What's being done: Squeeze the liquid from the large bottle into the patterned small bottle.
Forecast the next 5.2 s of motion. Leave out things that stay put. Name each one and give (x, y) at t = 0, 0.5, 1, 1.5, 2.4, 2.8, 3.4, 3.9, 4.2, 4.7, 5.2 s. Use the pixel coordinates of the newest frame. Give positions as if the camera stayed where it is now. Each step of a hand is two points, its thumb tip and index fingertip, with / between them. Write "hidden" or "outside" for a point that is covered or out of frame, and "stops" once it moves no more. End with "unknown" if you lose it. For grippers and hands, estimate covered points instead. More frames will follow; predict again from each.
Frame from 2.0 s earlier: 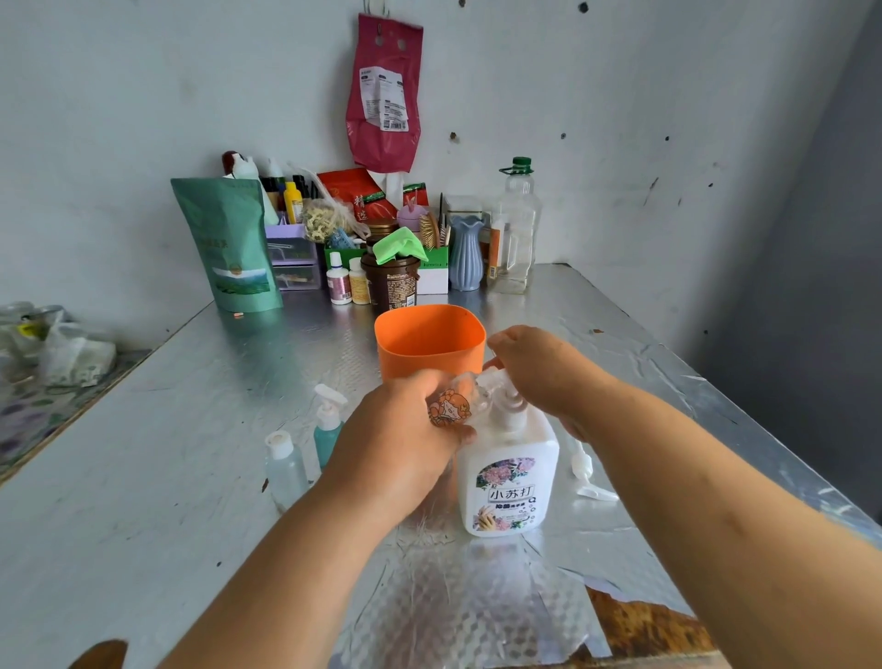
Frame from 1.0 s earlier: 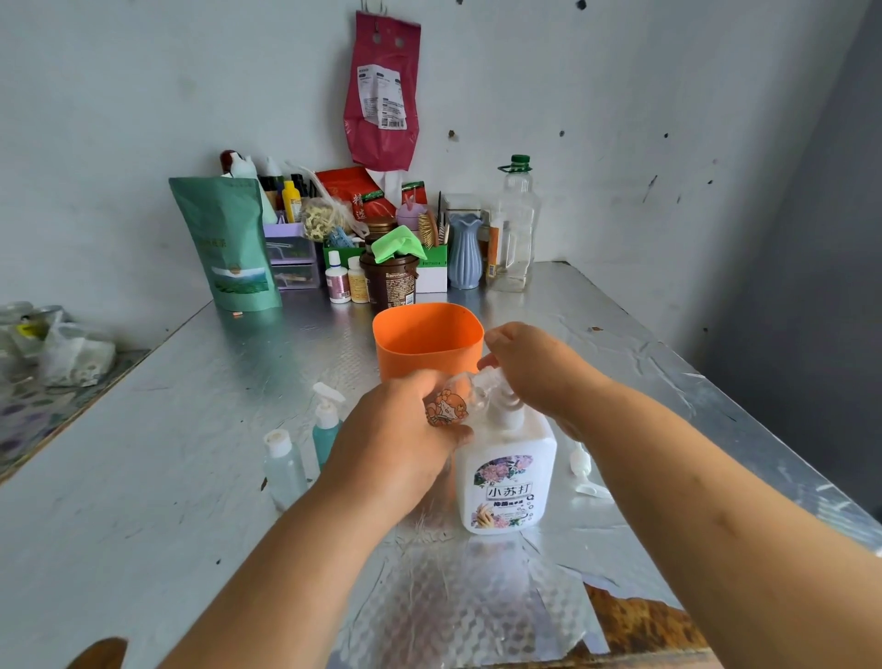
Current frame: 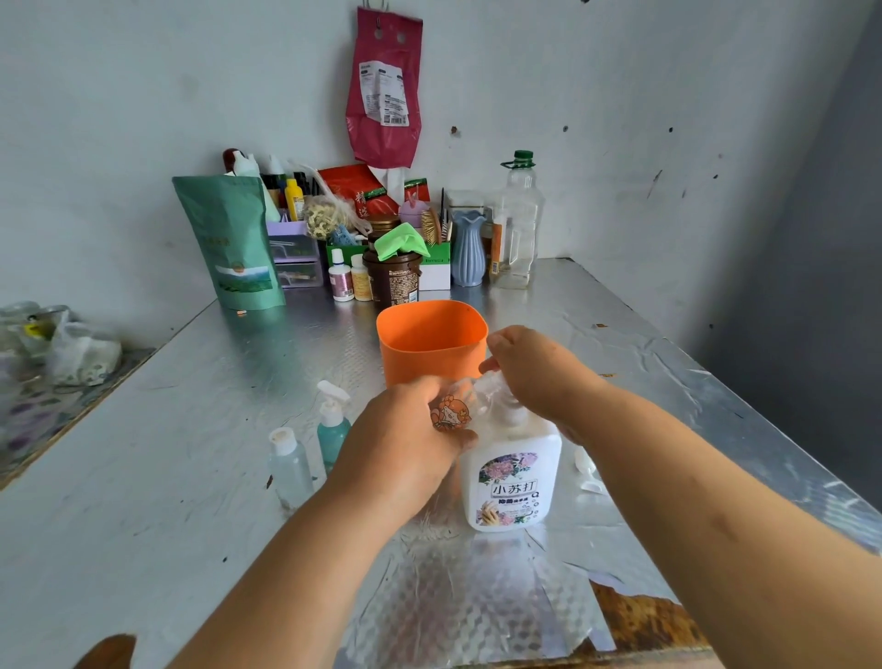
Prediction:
right hand: (502, 343)/(491, 356) (511, 338)/(500, 348) (512, 343)/(497, 358) (507, 341)/(496, 353) (504, 326)/(497, 352) (505, 333)/(497, 354) (504, 330)/(497, 353) (508, 345)/(495, 356) (504, 331)/(497, 354) (488, 324)/(491, 351) (488, 318)/(488, 347)

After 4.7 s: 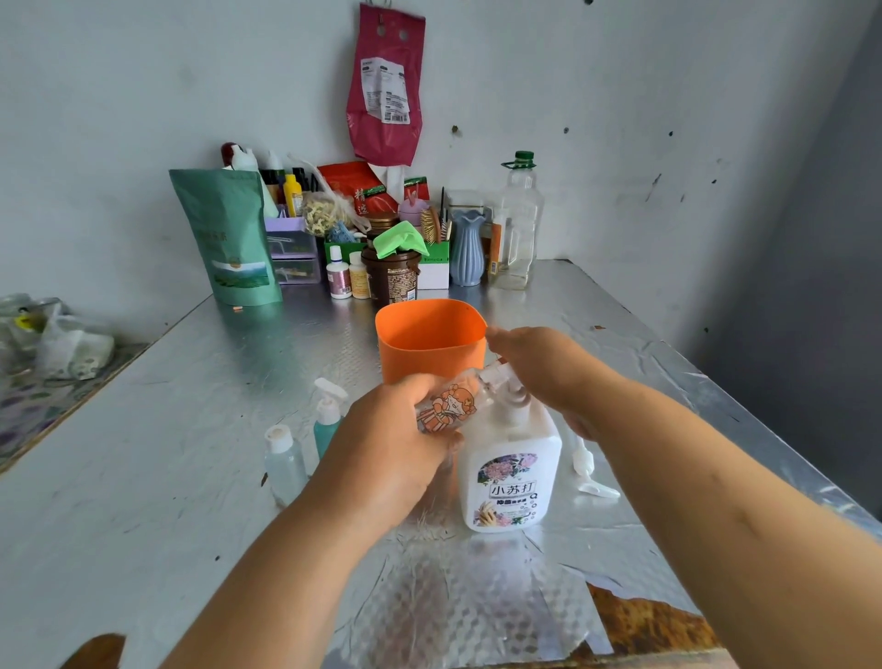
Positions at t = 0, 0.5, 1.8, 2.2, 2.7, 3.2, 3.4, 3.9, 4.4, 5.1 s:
right hand: (489, 323)/(491, 351) (489, 318)/(488, 347) (495, 327)/(490, 351) (503, 342)/(493, 360) (503, 330)/(497, 356) (507, 336)/(499, 358) (504, 330)/(502, 355) (514, 352)/(500, 361) (510, 332)/(503, 356) (506, 340)/(498, 358)

